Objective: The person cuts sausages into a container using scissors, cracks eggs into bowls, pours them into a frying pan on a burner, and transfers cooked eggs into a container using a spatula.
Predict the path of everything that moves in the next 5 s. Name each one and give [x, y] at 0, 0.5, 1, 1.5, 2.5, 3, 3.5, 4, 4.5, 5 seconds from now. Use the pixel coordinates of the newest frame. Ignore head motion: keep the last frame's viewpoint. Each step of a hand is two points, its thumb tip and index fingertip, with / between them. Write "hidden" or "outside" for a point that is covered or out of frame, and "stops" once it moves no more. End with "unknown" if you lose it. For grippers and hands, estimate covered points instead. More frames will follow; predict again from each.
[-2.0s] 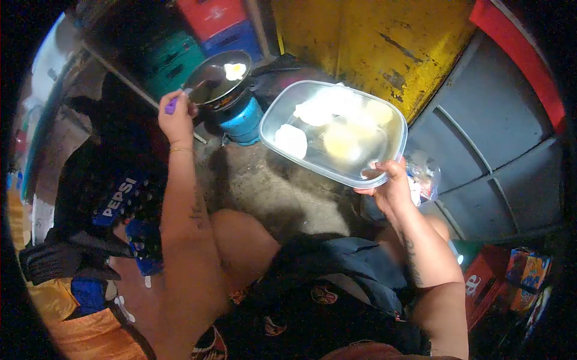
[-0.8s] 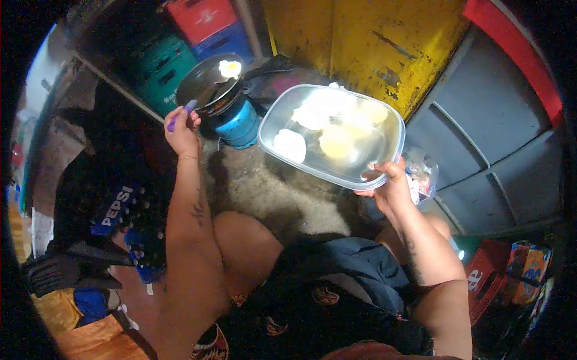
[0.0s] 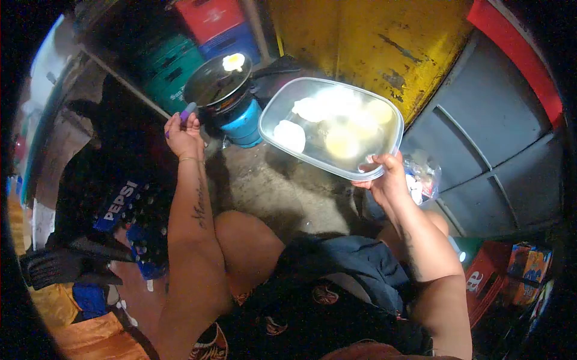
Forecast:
purple-handled spatula: [198, 101] [182, 108] [234, 149] [246, 155] [121, 265] [124, 279] [130, 280] [122, 269] [135, 142] [166, 119]
large clear plastic container: [331, 128] [323, 129] [330, 128] [337, 135] [172, 210] [142, 231] [144, 232] [140, 219] stops
fried egg: [234, 62] [225, 62] [302, 105] [312, 111] [154, 203] [137, 231] [141, 230] [134, 223] stops
left hand: [176, 115]/[174, 115] [155, 135]/[156, 131] [199, 177]/[200, 167] [232, 196]/[227, 185] [119, 295]/[119, 284] [131, 316]/[128, 309] [136, 314]/[133, 305] [127, 285]/[125, 277] [122, 165]/[116, 160] [164, 124]/[161, 120]
right hand: [378, 158]/[377, 141] [364, 154]/[367, 139] [363, 158]/[370, 141] [370, 161]/[378, 145] [238, 170]/[235, 160] [171, 212]/[169, 210] [174, 224]/[170, 212] [207, 204]/[207, 200] [349, 152]/[353, 156] [353, 149]/[352, 154]

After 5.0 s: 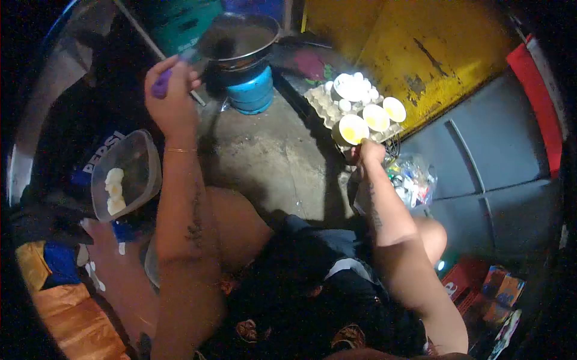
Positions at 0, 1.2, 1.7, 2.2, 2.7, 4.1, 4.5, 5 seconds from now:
purple-handled spatula: [185, 58] [176, 57] [171, 59] [174, 58] [178, 60] [188, 54] stops
small white bowl: [353, 129] [254, 28] [243, 31] [247, 27] [234, 12] [353, 128] stops
small white bowl: [376, 118] [376, 118] [376, 118] [376, 118] [376, 118] [376, 118] [374, 115] [373, 83]
left hand: [181, 64]/[178, 59] [184, 76]/[182, 66] [179, 76]/[176, 68] [182, 75]/[179, 67] [183, 73]/[181, 64] [182, 70]/[177, 64] [183, 69]/[179, 64] [194, 66]/[189, 60]
right hand: [362, 139]/[359, 144] [269, 25]/[275, 30] [250, 24]/[259, 23] [254, 21]/[261, 16] outside [379, 129]/[382, 136] [384, 121]/[385, 125] [387, 91]/[388, 94]

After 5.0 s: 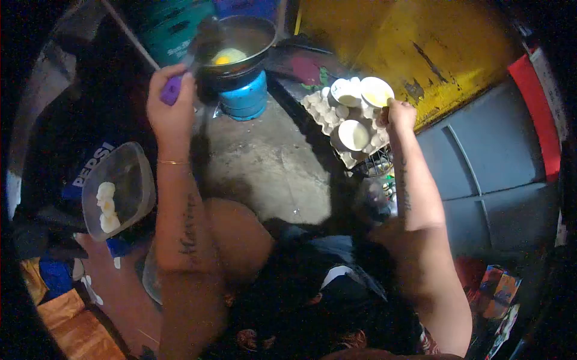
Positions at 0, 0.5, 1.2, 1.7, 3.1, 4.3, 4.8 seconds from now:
purple-handled spatula: [188, 61] [158, 68] [143, 67] [140, 71] [184, 55] [204, 47] [200, 47]
small white bowl: [376, 92] [296, 26] [234, 21] [223, 20] [389, 112] [374, 123] [375, 124]
left hand: [189, 76]/[184, 68] [161, 81]/[154, 77] [144, 89]/[137, 85] [145, 90]/[138, 84] [179, 71]/[172, 65] [198, 60]/[192, 55] [195, 62]/[188, 57]
right hand: [388, 99]/[389, 102] [314, 29]/[316, 32] [238, 16]/[246, 15] [222, 19]/[228, 18] [397, 123]/[398, 126] [383, 132]/[383, 137] [397, 124]/[395, 127]

